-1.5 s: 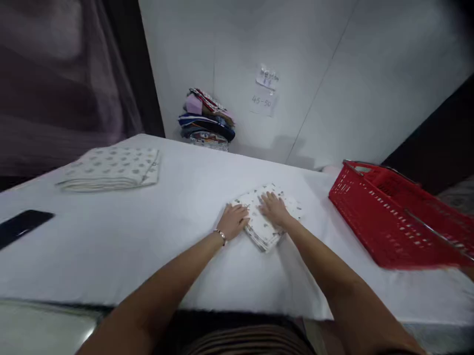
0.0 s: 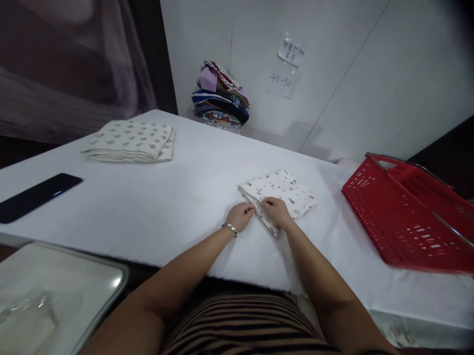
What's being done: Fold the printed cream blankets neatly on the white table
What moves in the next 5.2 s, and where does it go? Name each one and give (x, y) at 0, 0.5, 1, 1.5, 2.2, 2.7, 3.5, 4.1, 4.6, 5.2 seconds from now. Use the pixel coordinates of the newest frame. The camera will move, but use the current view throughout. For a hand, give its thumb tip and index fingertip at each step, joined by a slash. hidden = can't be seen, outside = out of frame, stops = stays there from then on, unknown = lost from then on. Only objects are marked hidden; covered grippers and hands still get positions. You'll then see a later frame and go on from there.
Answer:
left hand: (253, 211)/(256, 210) (257, 201)/(255, 206) (253, 203)/(253, 205) (255, 202)/(254, 207) (257, 204)/(257, 207) (255, 205)/(253, 208) (253, 200)/(251, 205) (254, 196)/(254, 200) (248, 196)/(247, 196) (252, 195)/(249, 199)
right hand: (264, 204)/(261, 207) (263, 205)/(260, 205) (262, 206)/(258, 206) (261, 205)/(259, 206) (263, 204)/(261, 206) (266, 203)/(263, 203) (263, 202)/(262, 205) (258, 206)/(259, 204) (262, 202)/(261, 204) (255, 207)/(257, 203)

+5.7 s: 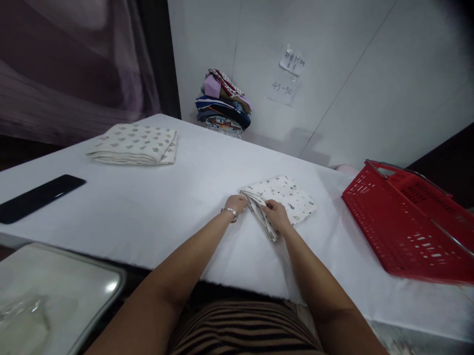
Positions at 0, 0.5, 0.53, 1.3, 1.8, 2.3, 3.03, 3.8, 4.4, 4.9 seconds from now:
left hand: (248, 202)/(247, 205) (252, 202)/(252, 206) (252, 203)/(252, 206) (257, 207)/(254, 209) (256, 207)/(254, 209) (255, 207)/(252, 209) (250, 203)/(251, 206) (254, 202)/(252, 204) (257, 203)/(255, 206) (258, 209)/(256, 211)
right hand: (263, 205)/(263, 207) (261, 206)/(261, 207) (261, 207)/(260, 207) (255, 213)/(258, 208) (256, 213)/(259, 208) (260, 207)/(260, 207) stops

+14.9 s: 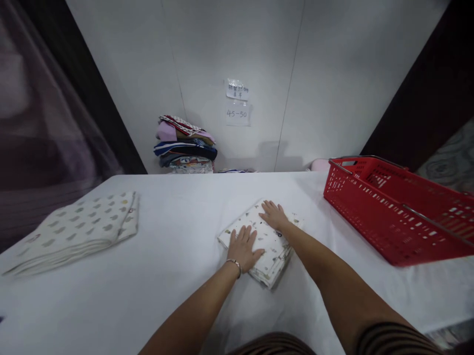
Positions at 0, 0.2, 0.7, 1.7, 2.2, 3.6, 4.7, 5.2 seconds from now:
cream blanket with small multicolored prints: (262, 240) (262, 240) (264, 240) (232, 233) (232, 235) (232, 235) (231, 238) (231, 243)
left hand: (263, 250)/(257, 232) (263, 249)/(257, 231) (238, 227)/(231, 219) (204, 240)/(195, 241) (229, 252)/(227, 239) (220, 241)/(214, 229) (208, 234)/(200, 238) (209, 243)/(203, 249)
right hand: (261, 214)/(262, 205) (269, 213)/(268, 206) (295, 218)/(300, 214) (254, 203)/(259, 197) (233, 252)/(236, 235) (240, 214)/(243, 204) (254, 241)/(250, 246) (259, 236)/(245, 246)

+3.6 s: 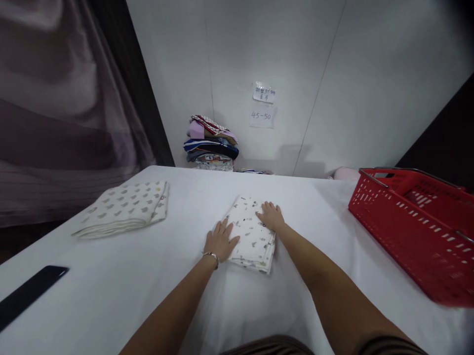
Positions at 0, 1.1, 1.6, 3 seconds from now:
cream blanket with small multicolored prints: (250, 233) (248, 235) (248, 240) (251, 247)
left hand: (236, 237)/(231, 224) (226, 228)/(217, 231) (227, 237)/(220, 242) (280, 251)/(272, 233)
right hand: (257, 214)/(260, 205) (270, 242)/(264, 247) (275, 239)/(260, 246) (277, 237)/(271, 236)

